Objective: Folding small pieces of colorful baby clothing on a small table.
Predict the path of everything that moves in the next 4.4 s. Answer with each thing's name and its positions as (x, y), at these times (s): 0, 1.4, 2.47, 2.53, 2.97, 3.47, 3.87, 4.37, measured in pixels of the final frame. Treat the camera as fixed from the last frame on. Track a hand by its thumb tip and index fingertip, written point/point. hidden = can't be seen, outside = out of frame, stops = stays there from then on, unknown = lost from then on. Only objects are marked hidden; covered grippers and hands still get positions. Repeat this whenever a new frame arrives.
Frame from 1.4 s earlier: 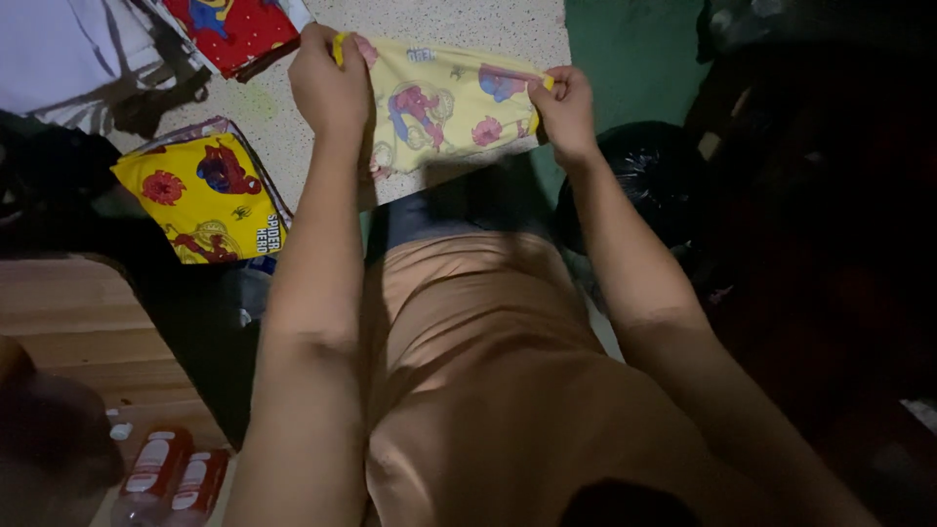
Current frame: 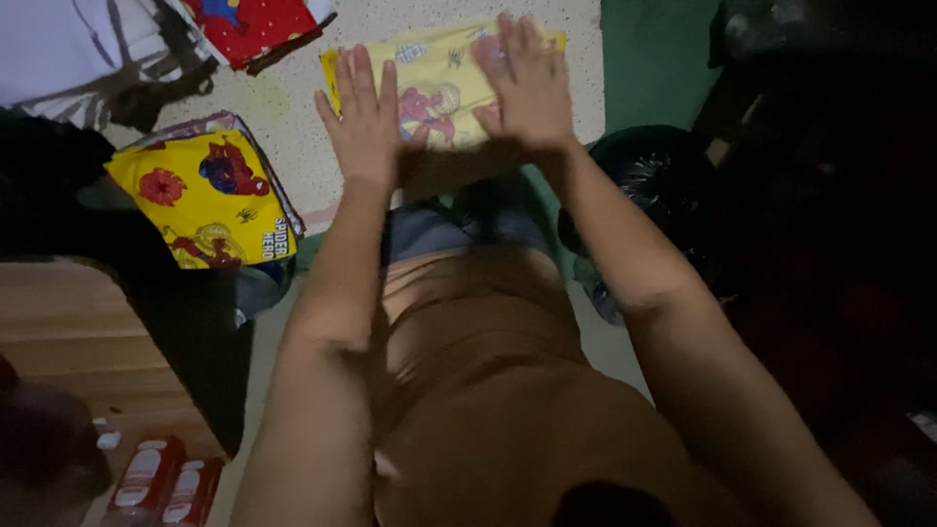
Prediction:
pale yellow Spider-Man print baby garment: (447, 88) (446, 92) (448, 90) (446, 96) (455, 92) (440, 102) (441, 105) (443, 112)
left hand: (428, 140)/(391, 66) (470, 121)/(468, 77) (437, 166)/(417, 103) (394, 151)/(400, 97) (412, 88)/(412, 48) (380, 153)/(361, 141) (387, 162)/(377, 148) (390, 188)/(390, 157)
right hand: (480, 118)/(471, 50) (531, 57)/(537, 50) (487, 118)/(478, 63) (492, 116)/(487, 57) (536, 89)/(551, 48) (499, 44)/(476, 11) (482, 187)/(483, 175) (498, 174)/(507, 155)

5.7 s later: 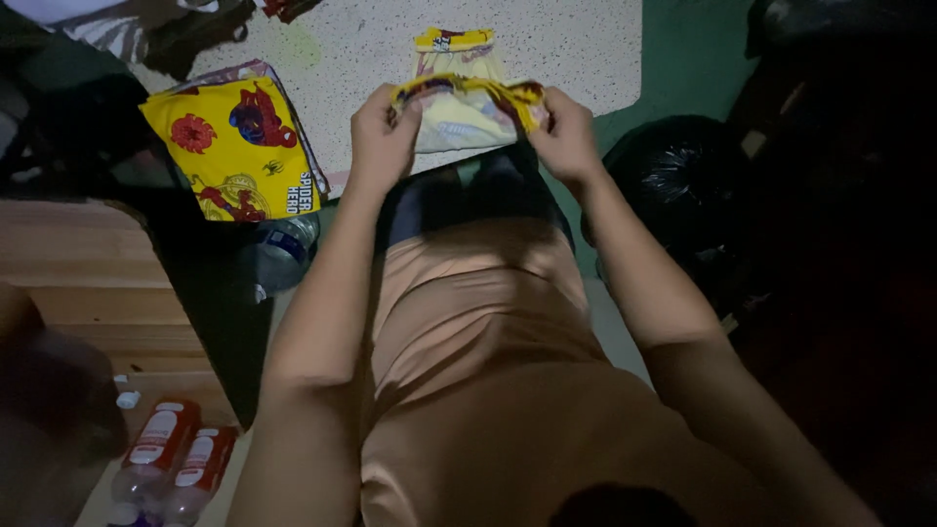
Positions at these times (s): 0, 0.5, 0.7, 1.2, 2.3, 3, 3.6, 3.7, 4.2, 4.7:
pale yellow Spider-Man print baby garment: (463, 100) (474, 85) (491, 82) (481, 80) (446, 108) (490, 188) (498, 198) (487, 207) (474, 183) (414, 110)
left hand: (419, 106)/(413, 105) (419, 57)/(406, 48) (453, 93)/(434, 29) (471, 98)/(469, 32) (411, 145)/(373, 96) (441, 235)/(429, 230) (453, 253)/(445, 234) (435, 234)/(422, 221) (427, 177)/(452, 154) (399, 144)/(379, 111)
right hand: (531, 119)/(534, 110) (533, 66)/(546, 64) (522, 89)/(545, 58) (488, 128)/(482, 90) (491, 137)/(471, 84) (524, 197)/(493, 141) (518, 197)/(490, 147) (518, 201)/(487, 153) (515, 158)/(475, 125) (418, 55)/(407, 33)

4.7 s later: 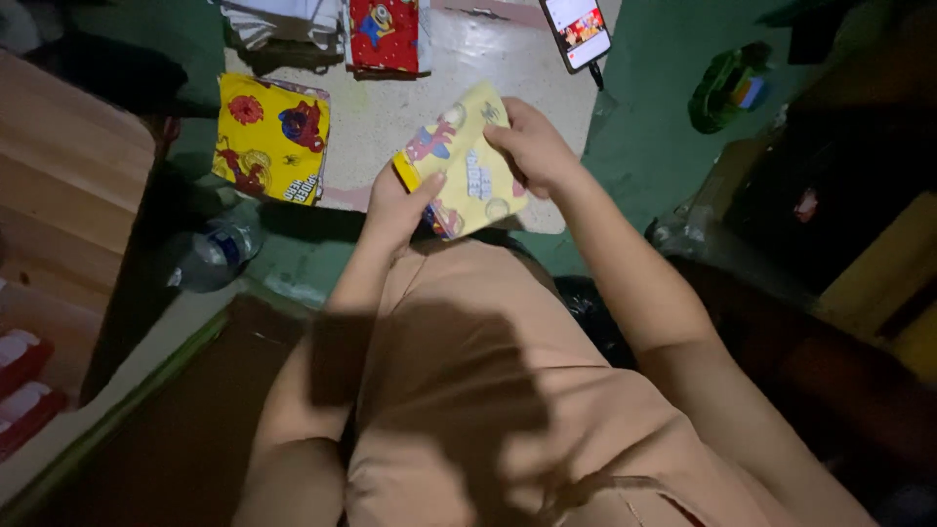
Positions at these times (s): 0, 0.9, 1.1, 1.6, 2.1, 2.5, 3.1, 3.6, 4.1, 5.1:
pale yellow Spider-Man print baby garment: (463, 164) (408, 38) (412, 38) (448, 19) outside outside outside outside outside outside
left hand: (444, 180)/(436, 156) (426, 73)/(422, 80) (449, 79)/(445, 84) (476, 68)/(477, 69) (435, 105)/(431, 97) (432, 14)/outside (446, 23)/outside (448, 30)/outside (457, 25)/outside (481, 178)/(445, 114)
right hand: (484, 129)/(478, 117) outside (410, 1)/outside (520, 17)/(485, 51) (440, 2)/outside (430, 11)/outside (451, 37)/(451, 24) (455, 39)/(461, 37) (497, 112)/(497, 103) (519, 205)/(520, 188)

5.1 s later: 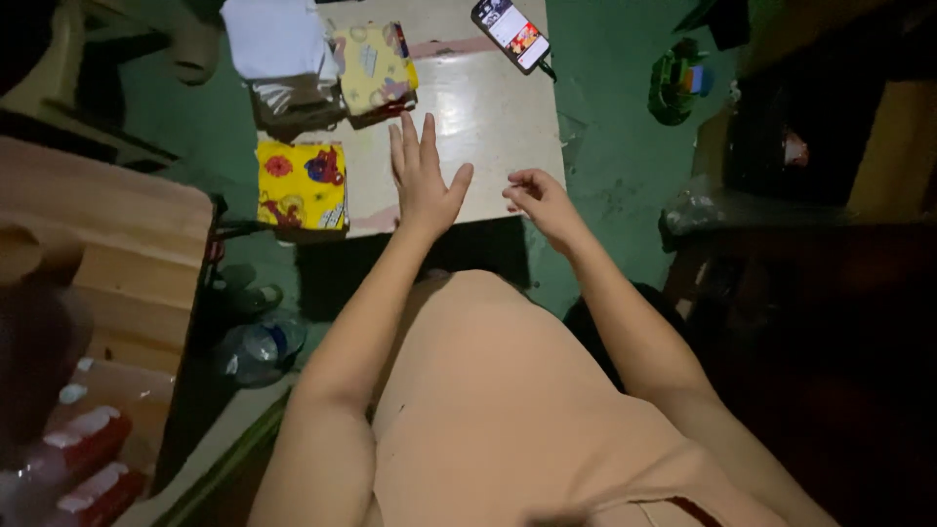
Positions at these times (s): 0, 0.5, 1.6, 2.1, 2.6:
left hand: (469, 169)/(428, 117) (314, 156)/(381, 115) (368, 162)/(357, 97) (380, 157)/(362, 96) (237, 81)/(304, 50)
right hand: (509, 191)/(508, 180) (521, 140)/(461, 113) (397, 169)/(391, 103) (388, 167)/(396, 108) (456, 90)/(415, 66)

